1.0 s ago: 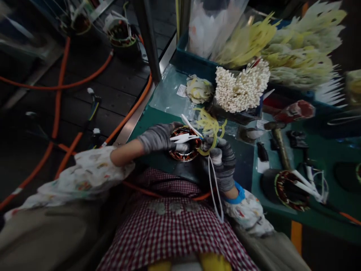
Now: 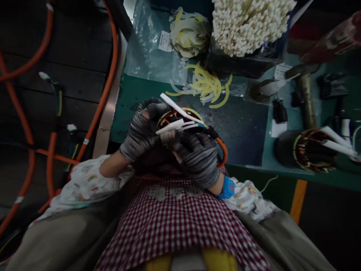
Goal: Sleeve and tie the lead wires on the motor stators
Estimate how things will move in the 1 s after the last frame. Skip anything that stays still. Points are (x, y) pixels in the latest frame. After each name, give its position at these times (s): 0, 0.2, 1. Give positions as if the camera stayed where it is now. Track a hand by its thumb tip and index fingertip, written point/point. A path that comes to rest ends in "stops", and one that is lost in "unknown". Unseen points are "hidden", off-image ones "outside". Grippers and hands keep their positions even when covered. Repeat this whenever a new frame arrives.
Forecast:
left hand: (176, 136)/(170, 111) (177, 149)/(175, 107) (170, 148)/(167, 104)

